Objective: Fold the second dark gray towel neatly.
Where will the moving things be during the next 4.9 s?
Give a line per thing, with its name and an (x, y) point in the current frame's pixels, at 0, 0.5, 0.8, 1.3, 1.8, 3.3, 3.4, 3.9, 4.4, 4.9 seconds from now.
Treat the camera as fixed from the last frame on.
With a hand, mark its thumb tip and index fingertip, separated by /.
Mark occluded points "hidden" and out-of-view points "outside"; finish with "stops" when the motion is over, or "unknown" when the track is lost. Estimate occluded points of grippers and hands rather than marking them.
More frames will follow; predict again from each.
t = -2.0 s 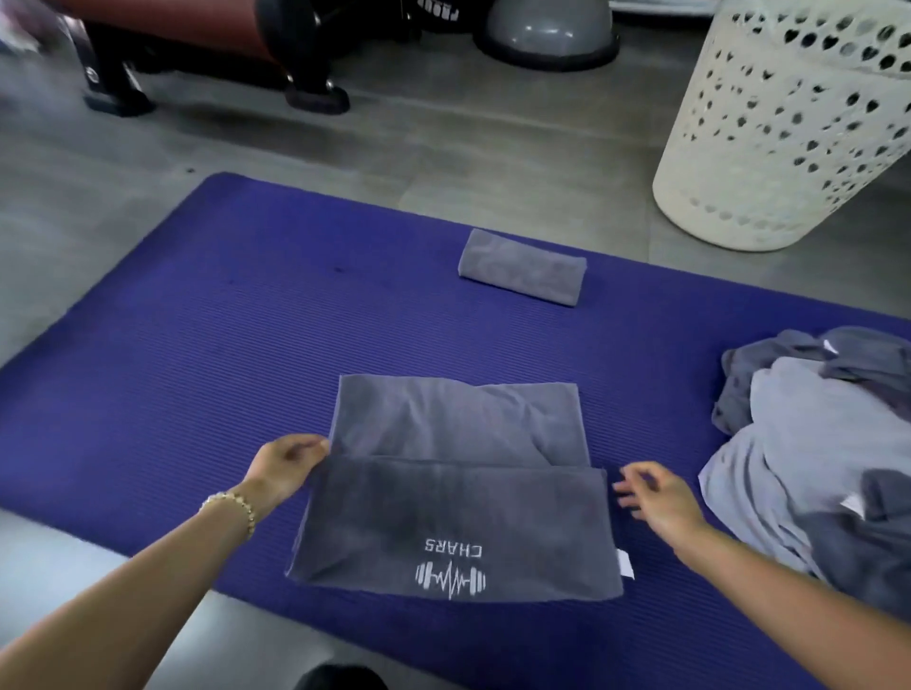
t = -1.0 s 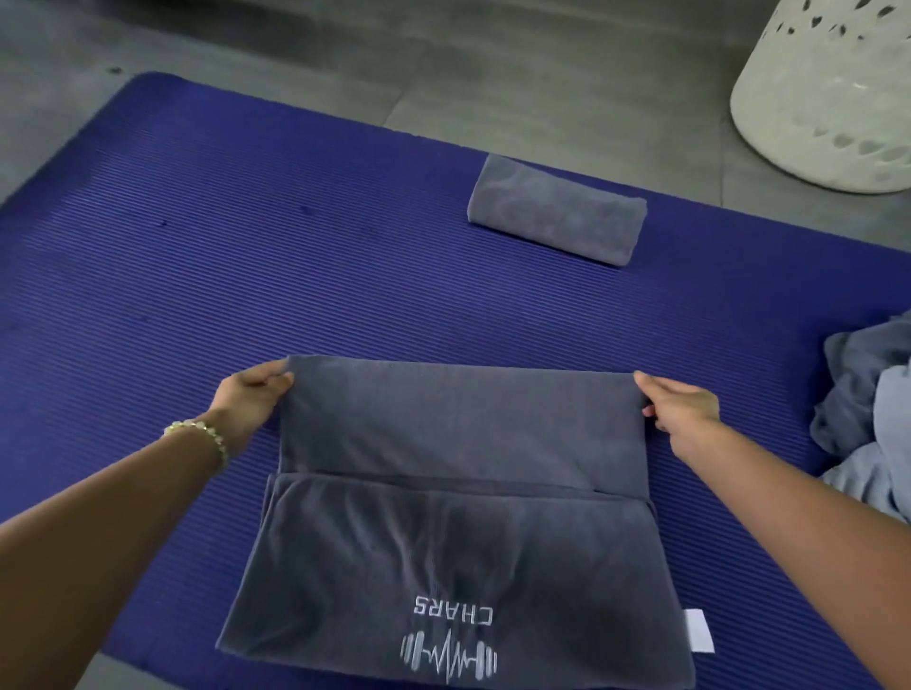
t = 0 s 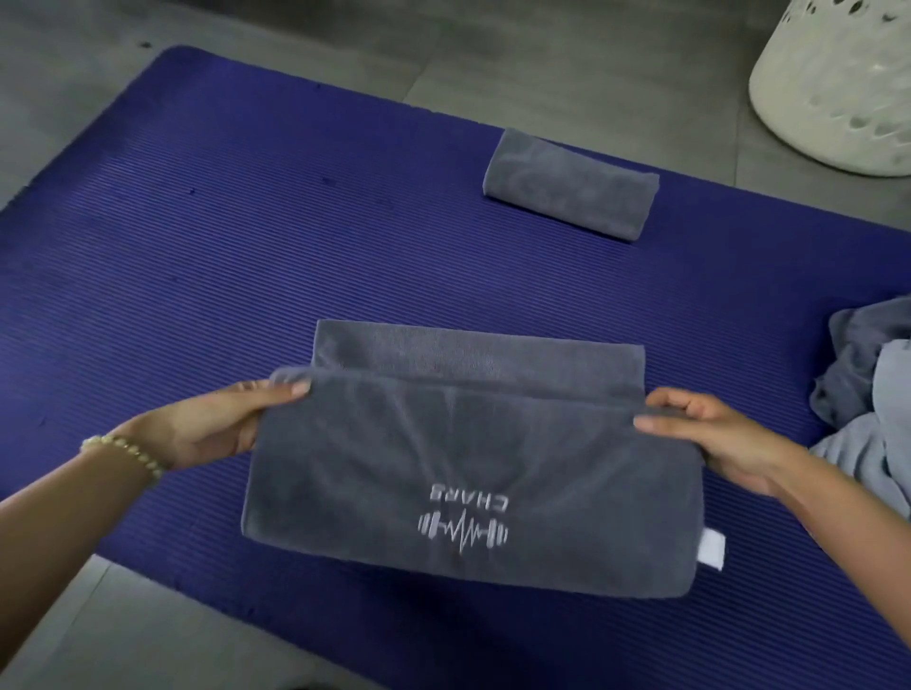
dark gray towel with white logo: (473, 462) (471, 437) (471, 436) (472, 432) (468, 432) (563, 439) (560, 440) (561, 444) (552, 418) (513, 387)
left hand: (319, 390)/(345, 408) (317, 353)/(318, 370) (330, 353)/(325, 365) (303, 434)/(295, 458) (344, 425)/(329, 426) (558, 391)/(541, 338) (555, 378)/(541, 328) (566, 384)/(532, 364) (594, 383)/(605, 346) (431, 393)/(384, 320)
right hand: (647, 439)/(639, 422) (633, 363)/(631, 375) (610, 363)/(627, 368) (613, 442)/(625, 463) (575, 451)/(584, 405) (650, 430)/(649, 450) (650, 432)/(648, 451) (650, 436)/(651, 439) (621, 440)/(600, 483) (603, 402)/(616, 378)

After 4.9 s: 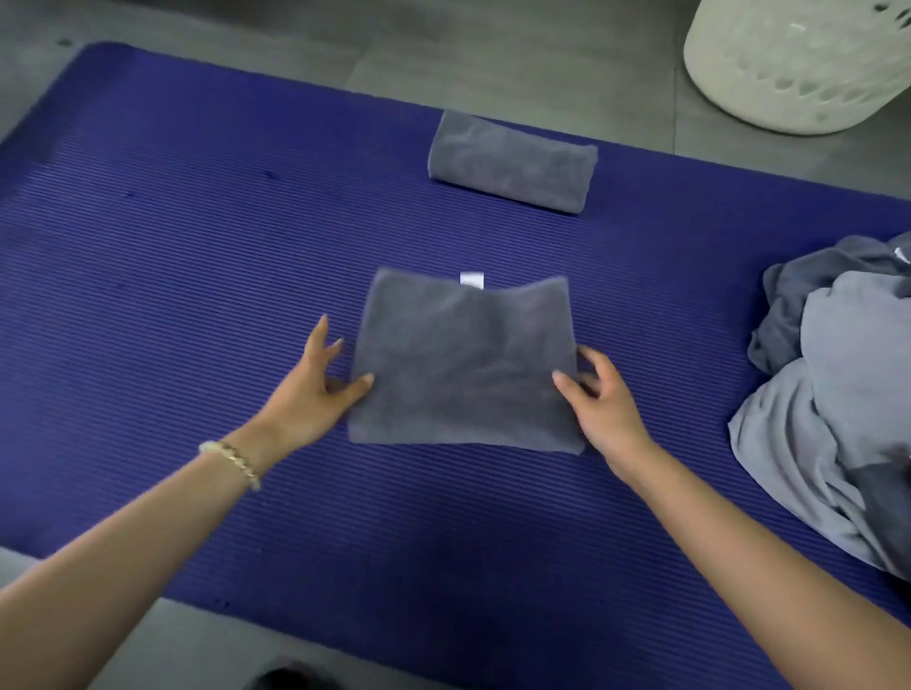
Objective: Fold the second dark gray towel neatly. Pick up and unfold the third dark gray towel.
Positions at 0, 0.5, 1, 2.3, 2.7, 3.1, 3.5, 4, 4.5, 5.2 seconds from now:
dark gray towel with white logo: (467, 364) (470, 364) (467, 381) (488, 397) (492, 400) (526, 365) (620, 262) (716, 169) (693, 201) (693, 201)
left hand: (383, 376)/(333, 309) (443, 463)/(443, 393) (453, 427)/(441, 430) (406, 373)/(382, 406) (420, 368)/(397, 409) (467, 332)/(458, 355) (563, 241)/(546, 251) (662, 158)/(617, 111) (638, 266)/(624, 235) (569, 442)/(553, 397)
right hand: (552, 370)/(565, 347) (481, 462)/(476, 390) (498, 433)/(509, 438) (555, 372)/(585, 360) (564, 397)/(576, 417) (595, 373)/(589, 373) (700, 259)/(697, 265) (788, 181)/(821, 176) (718, 263)/(740, 228) (637, 403)/(642, 363)

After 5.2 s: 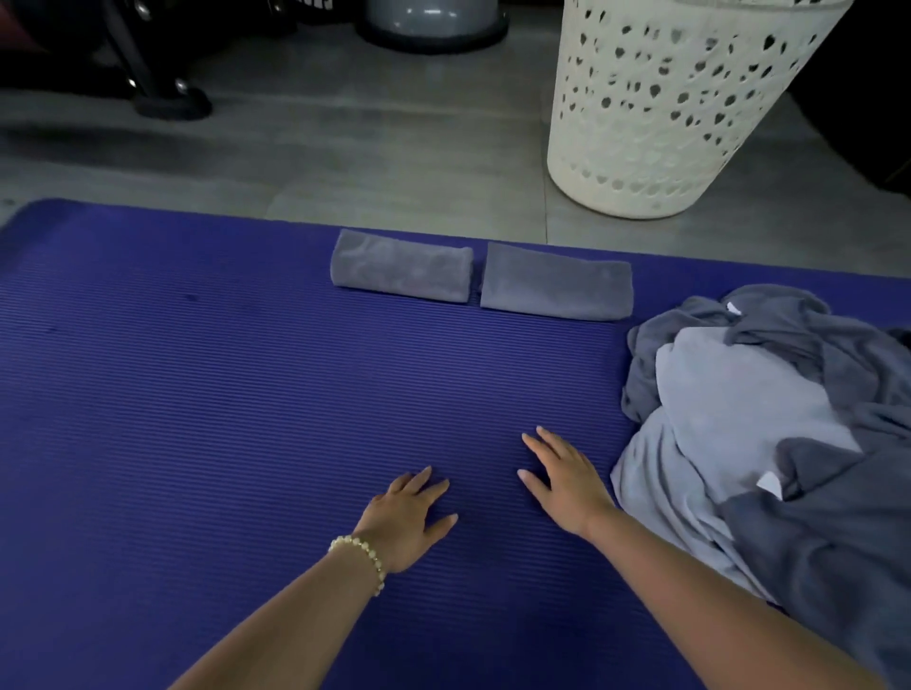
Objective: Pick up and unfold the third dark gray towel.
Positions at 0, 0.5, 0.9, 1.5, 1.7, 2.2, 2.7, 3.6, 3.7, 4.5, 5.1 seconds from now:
dark gray towel with white logo: (840, 519) (840, 519) outside (836, 542) (740, 509) (524, 479) hidden outside outside (226, 592) (253, 565)
left hand: (456, 512)/(447, 470) (572, 536)/(552, 495) (593, 531)/(570, 505) (593, 476)/(579, 482) (575, 454)/(565, 516) (363, 346)/(322, 407) unknown
right hand: (520, 465)/(525, 426) (781, 499)/(893, 483) (791, 524)/(831, 531) (641, 541)/(661, 566) (527, 512)/(535, 538) (348, 341)/(343, 415) unknown

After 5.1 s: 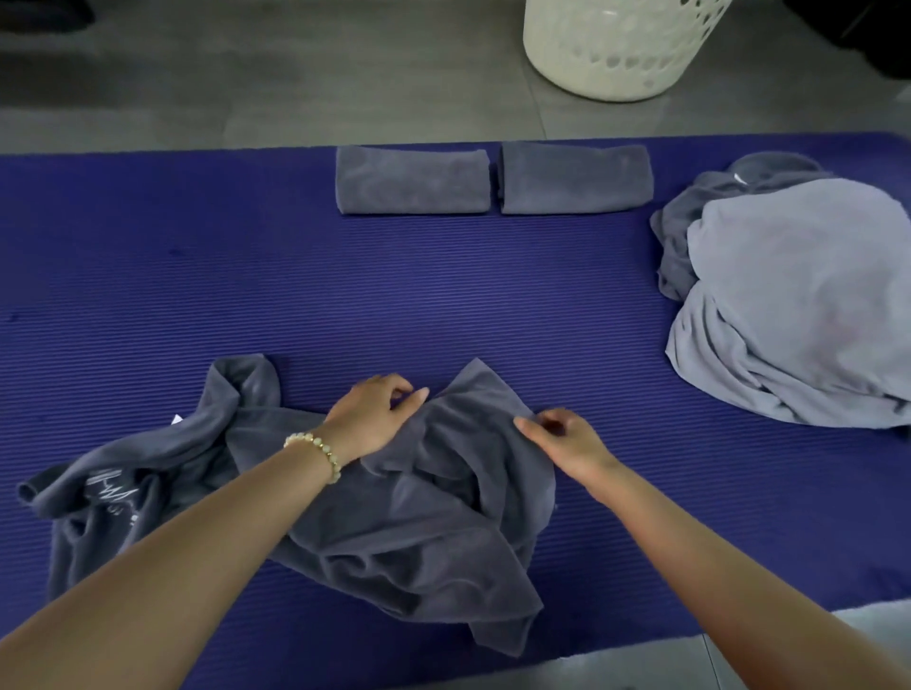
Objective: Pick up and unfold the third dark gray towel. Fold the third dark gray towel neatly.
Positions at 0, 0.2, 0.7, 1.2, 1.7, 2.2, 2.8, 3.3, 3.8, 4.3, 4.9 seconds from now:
dark gray towel with white logo: (363, 505) (371, 505) (424, 457) (504, 387) (510, 418) (475, 406) (458, 447) (458, 447) (404, 456) (346, 457) (373, 440)
left hand: (426, 387)/(413, 392) (459, 372)/(432, 410) (530, 291)/(517, 309) (627, 130)/(618, 145) (640, 329)/(621, 305) (621, 425)/(612, 381) (512, 409)/(489, 379) (188, 462)/(134, 418) (126, 484)/(129, 476) outside/(47, 414) (89, 475)/(79, 506)
right hand: (514, 418)/(524, 428) (518, 401)/(516, 413) (579, 370)/(578, 379) (644, 438)/(620, 434) (742, 440)/(764, 469) (779, 461)/(787, 497) (635, 419)/(653, 380) (410, 418)/(416, 372) (178, 430)/(186, 379) (39, 376)/(63, 380) (137, 354)/(183, 303)

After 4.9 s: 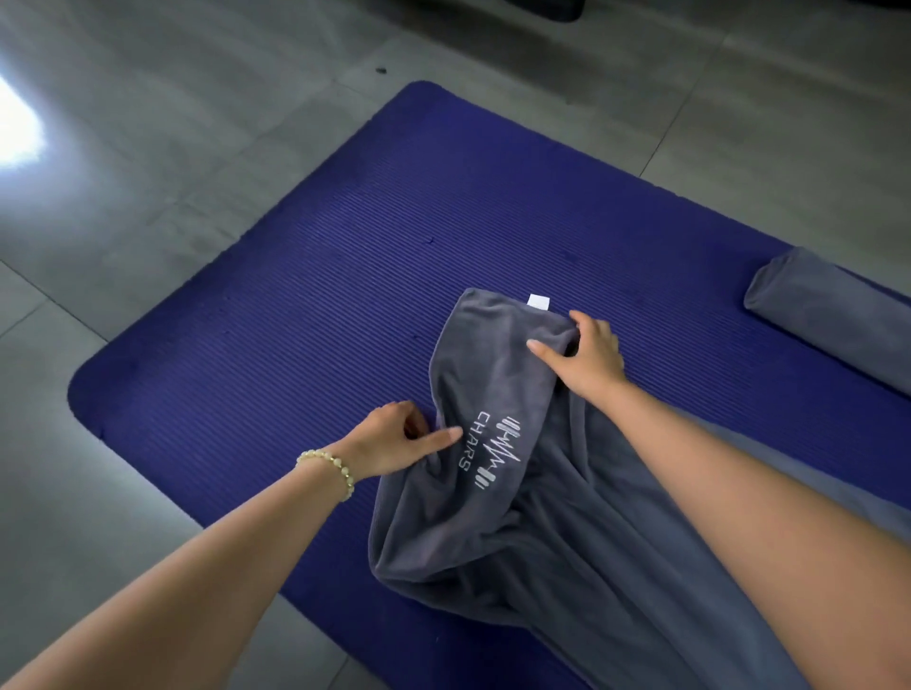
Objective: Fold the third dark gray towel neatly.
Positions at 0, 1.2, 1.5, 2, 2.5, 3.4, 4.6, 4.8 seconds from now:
dark gray towel with white logo: (612, 526) (596, 517) (606, 522) (738, 579) (804, 653) (742, 603) (740, 611) (730, 604)
left hand: (456, 426)/(427, 441) (358, 456)/(336, 437) (315, 416)/(320, 409) (567, 487)/(515, 481) outside outside outside/(860, 653) outside
right hand: (527, 341)/(570, 312) (508, 444)/(525, 393) (506, 477)/(529, 414) (751, 671)/(733, 575) outside outside outside outside

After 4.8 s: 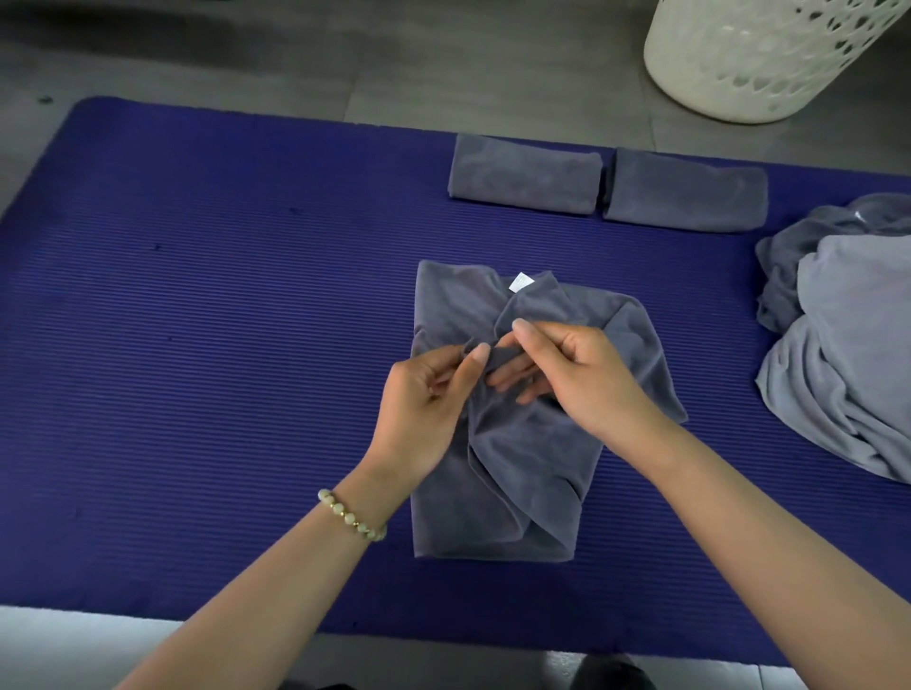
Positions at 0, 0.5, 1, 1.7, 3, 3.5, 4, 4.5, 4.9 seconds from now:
dark gray towel with white logo: (515, 420) (517, 405) (520, 406) (512, 417) (515, 411) (527, 501) hidden hidden hidden
left hand: (482, 347)/(492, 371) (457, 353)/(458, 393) (503, 363)/(497, 374) (503, 329)/(510, 343) (557, 320)/(571, 330) (628, 278)/(678, 296) unknown
right hand: (513, 321)/(490, 348) (602, 388)/(622, 374) (631, 400)/(653, 401) (543, 341)/(546, 347) (551, 340)/(558, 325) (629, 310)/(655, 314) unknown

